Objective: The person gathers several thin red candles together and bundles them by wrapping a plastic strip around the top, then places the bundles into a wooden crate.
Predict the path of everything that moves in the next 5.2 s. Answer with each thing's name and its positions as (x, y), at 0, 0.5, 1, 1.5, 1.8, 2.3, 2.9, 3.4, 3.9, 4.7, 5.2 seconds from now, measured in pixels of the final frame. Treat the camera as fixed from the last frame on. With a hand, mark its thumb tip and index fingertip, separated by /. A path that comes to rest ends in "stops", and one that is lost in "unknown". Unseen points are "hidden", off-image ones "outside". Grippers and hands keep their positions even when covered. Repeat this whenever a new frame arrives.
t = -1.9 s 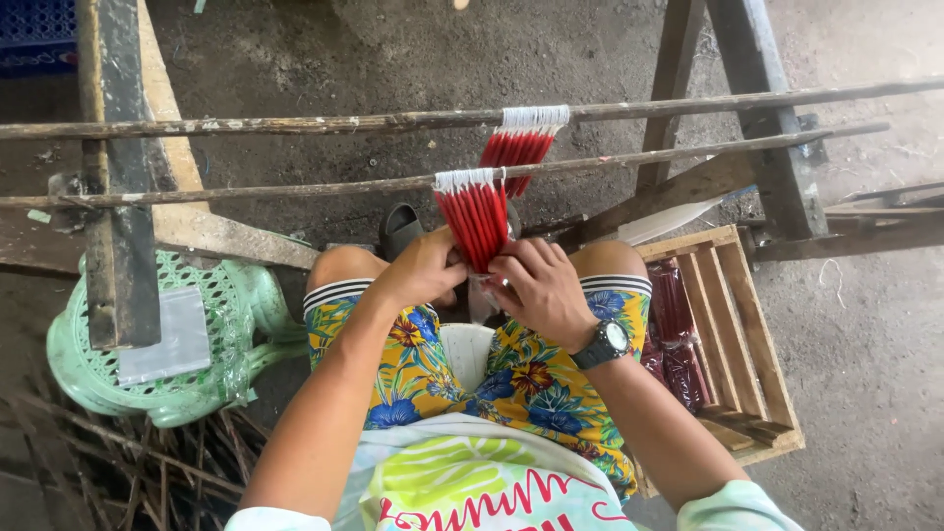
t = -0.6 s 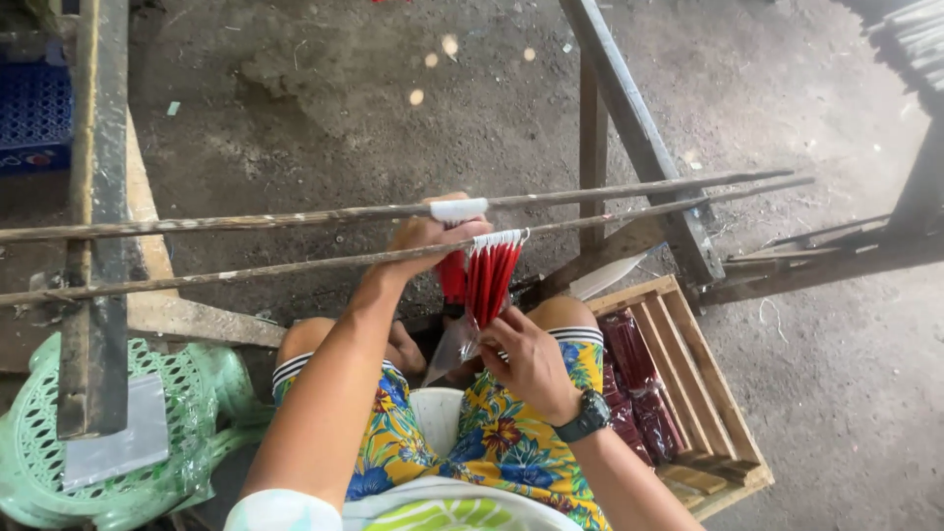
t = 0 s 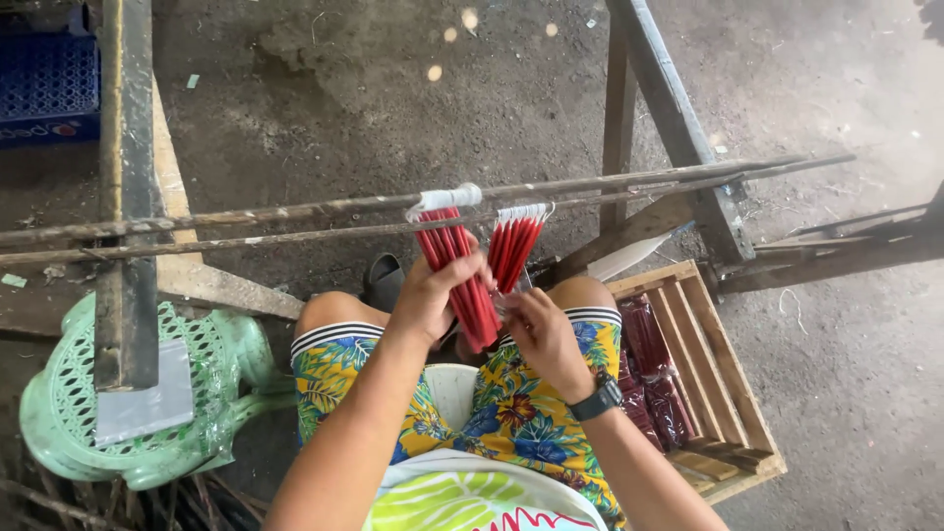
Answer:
bunch of red candles: (512, 248) (512, 243) (511, 245) (514, 246) (521, 243) (523, 246) (519, 248) (512, 242) (502, 239) (504, 311) (517, 432)
bunch of red candles: (457, 273) (460, 250) (462, 253) (464, 254) (473, 250) (481, 253) (483, 250) (486, 242) (487, 235) hidden hidden
clear plastic bag: (501, 307) (504, 306) (493, 312) (489, 309) (482, 302) (481, 309) (471, 295) (487, 279) (491, 261) (501, 341) (509, 449)
thin wooden stick: (420, 226) (420, 226) (420, 226) (420, 226) (420, 226) (420, 226) (420, 226) (420, 226) (420, 226) (415, 247) (461, 374)
wax-flecked wooden stick: (398, 202) (393, 194) (394, 211) (387, 214) (390, 215) (390, 215) (390, 215) (390, 215) (390, 215) (394, 248) (450, 388)
left hand: (481, 258)/(477, 243) (473, 224)/(453, 215) (486, 238)/(474, 238) (486, 246)/(477, 248) (475, 249)/(479, 262) (448, 273)/(461, 251) (478, 257)/(478, 272) (473, 252)/(471, 264) (459, 222)/(455, 247) (522, 300)/(489, 322) (531, 466)/(490, 419)
right hand: (507, 317)/(502, 305) (489, 339)/(484, 303) (506, 335)/(491, 313) (503, 318)/(496, 313) (501, 308)/(494, 299) (498, 308)/(494, 308) (487, 304)/(482, 301) (519, 269)/(522, 266) (525, 264)/(520, 258) (553, 316)/(569, 294) (521, 436)/(501, 393)

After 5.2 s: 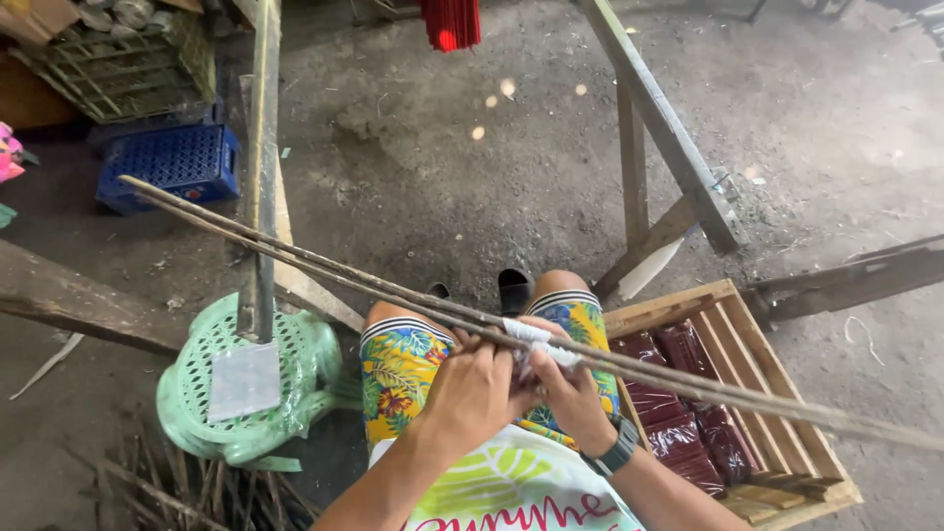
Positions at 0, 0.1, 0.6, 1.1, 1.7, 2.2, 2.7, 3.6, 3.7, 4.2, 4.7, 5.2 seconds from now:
bunch of red candles: (534, 358) (537, 375) (574, 431) (528, 433) (542, 430) (543, 420) (526, 422) (538, 412) (526, 416) (520, 425) (544, 421) (545, 426)
clear plastic bag: (528, 372) (532, 387) (571, 440) (526, 446) (538, 439) (541, 425) (524, 429) (535, 415) (524, 420) (518, 427) (540, 429) (541, 435)
thin wooden stick: (494, 339) (505, 346) (515, 407) (537, 408) (568, 404) (591, 381) (574, 382) (605, 369) (565, 380) (538, 395) (538, 403) (493, 420)
wax-flecked wooden stick: (479, 317) (493, 327) (507, 390) (462, 418) (480, 414) (462, 405) (373, 445) (249, 518) outside hidden hidden hidden
left hand: (547, 390)/(514, 356) (532, 417)/(503, 388) (469, 399)/(437, 397) (422, 445)/(395, 445) (443, 443)/(415, 431) (317, 473)/(292, 454) outside/(172, 510) outside outside (155, 530)/(140, 527) (463, 435)/(462, 422) (421, 449)/(404, 443)
right hand: (534, 351)/(520, 325) (551, 362)/(536, 333) (600, 418)/(563, 376) (526, 423)/(502, 388) (548, 416)/(519, 384) (581, 378)/(557, 364) (540, 406)/(522, 376) (565, 377)/(565, 370) (554, 380)/(559, 370) (549, 374)/(550, 380) (545, 413)/(544, 388) (533, 423)/(525, 412)

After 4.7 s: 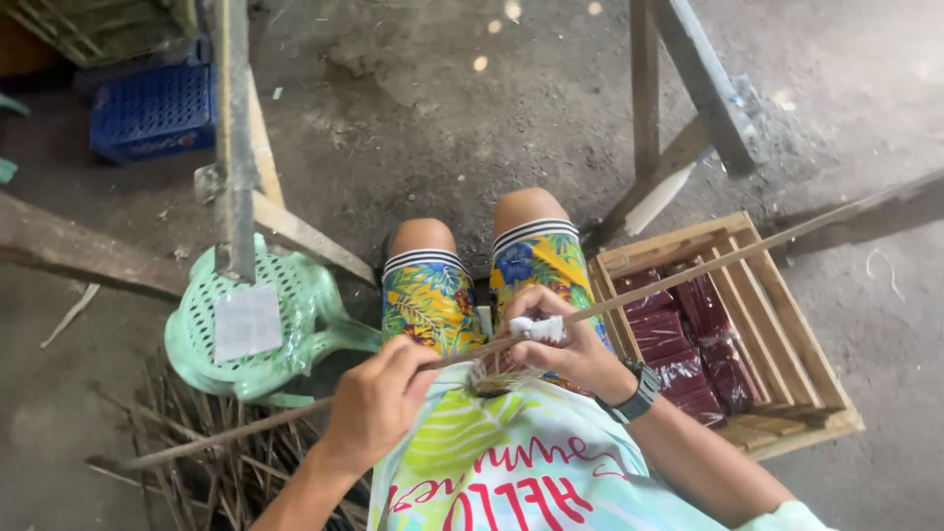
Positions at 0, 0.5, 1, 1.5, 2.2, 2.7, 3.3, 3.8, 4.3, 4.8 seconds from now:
bunch of red candles: (513, 358) (508, 363) (514, 349) (503, 350) (501, 351) (489, 356) (473, 337) (456, 311) (481, 330) (749, 291)
clear plastic bag: (509, 367) (504, 371) (511, 356) (499, 359) (498, 359) (486, 363) (475, 346) (459, 318) (481, 330) (749, 291)
thin wooden stick: (509, 341) (461, 359) (412, 358) (410, 371) (47, 448) hidden hidden hidden hidden hidden
left hand: (435, 374)/(434, 362) (391, 388)/(373, 383) (188, 450)/(191, 466) (315, 429)/(312, 411) outside (491, 393)/(453, 359) (451, 364)/(449, 283) (454, 303)/(423, 245) (500, 257)/(501, 256) (432, 230)/(421, 219)
right hand: (513, 351)/(515, 325) (499, 361)/(493, 350) (522, 324)/(519, 307) (492, 339)/(493, 331) (496, 342)/(487, 314) (487, 339)/(462, 338) (509, 320)/(500, 317) (460, 319)/(475, 310) (485, 326)/(471, 294) (774, 277)/(775, 276)

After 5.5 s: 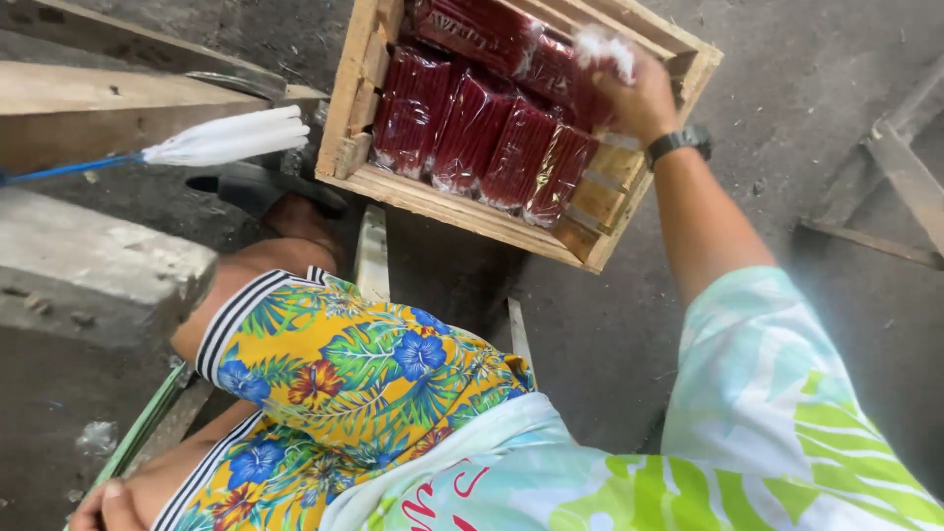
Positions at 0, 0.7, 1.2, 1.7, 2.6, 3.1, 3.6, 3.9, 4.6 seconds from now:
left hand: (111, 485)/(110, 488) (130, 467)/(119, 468) (133, 467)/(119, 466) (113, 468)/(90, 463) unknown
right hand: (598, 77)/(599, 54) (625, 64)/(623, 73) (588, 147)/(586, 147) (334, 333)/(326, 333) unknown

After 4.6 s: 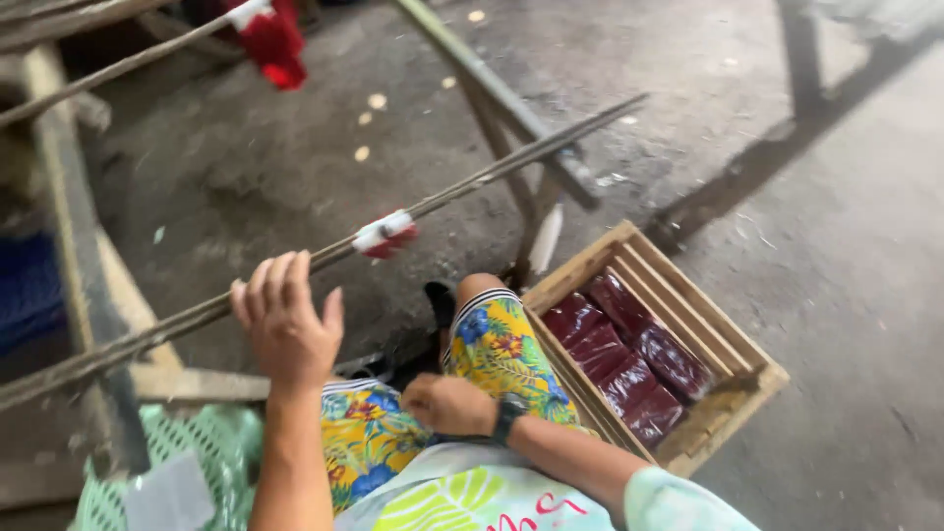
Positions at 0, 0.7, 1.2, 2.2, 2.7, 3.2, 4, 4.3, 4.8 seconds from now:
dark wooden stick: (325, 261) (314, 260) (355, 254) (337, 229) stops
light brown wooden stick: (325, 252) (229, 289) (291, 260) (307, 210) stops
bunch of red candles: (388, 239) (370, 223) (395, 276) (395, 238) stops
clear plastic bag: hidden outside (158, 501) hidden hidden (408, 393) (347, 389) (353, 377) (404, 366)
left hand: (334, 289)/(303, 256) (310, 364)/(294, 353) (190, 500)/(163, 526) unknown
right hand: (411, 407)/(402, 406) (397, 237)/(386, 218) (397, 232)/(401, 210) (396, 366)/(392, 345) (402, 462)/(376, 417) (425, 404)/(425, 411) (426, 373)/(422, 386) (444, 360)/(438, 365) (410, 370)/(433, 373)

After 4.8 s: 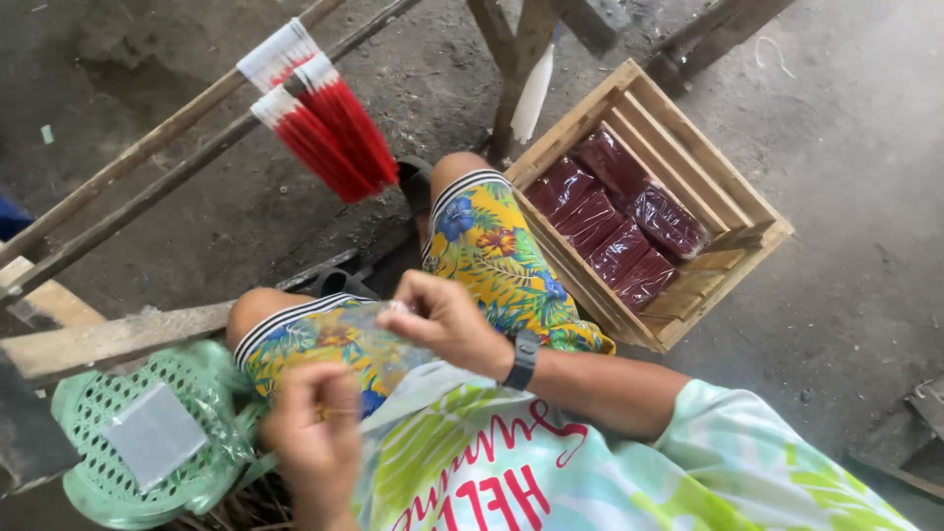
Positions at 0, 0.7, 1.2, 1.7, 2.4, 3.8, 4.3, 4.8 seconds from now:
dark wooden stick: (221, 143) (221, 143) (260, 115) (242, 148) stops
bunch of red candles: (327, 140) (327, 140) (327, 140) (338, 98) (366, 212) (345, 192) (353, 176) (355, 164)
clear plastic bag: (358, 351) (373, 311) (415, 262) (404, 290) (439, 258) (407, 265) (392, 247) (386, 227)
left hand: (343, 375)/(344, 374) (350, 328)/(343, 333) (237, 138)/(245, 123) (356, 75)/(350, 52) (382, 227)/(396, 187) (369, 186)/(355, 164) (359, 228)/(368, 222) (363, 211)/(373, 212)
right hand: (377, 319)/(408, 317) (426, 304)/(413, 290) (436, 247)/(429, 236) (427, 279)/(424, 279) (432, 248)/(444, 239) (407, 219)/(408, 227) (391, 194)/(388, 204) (388, 177)/(388, 187)

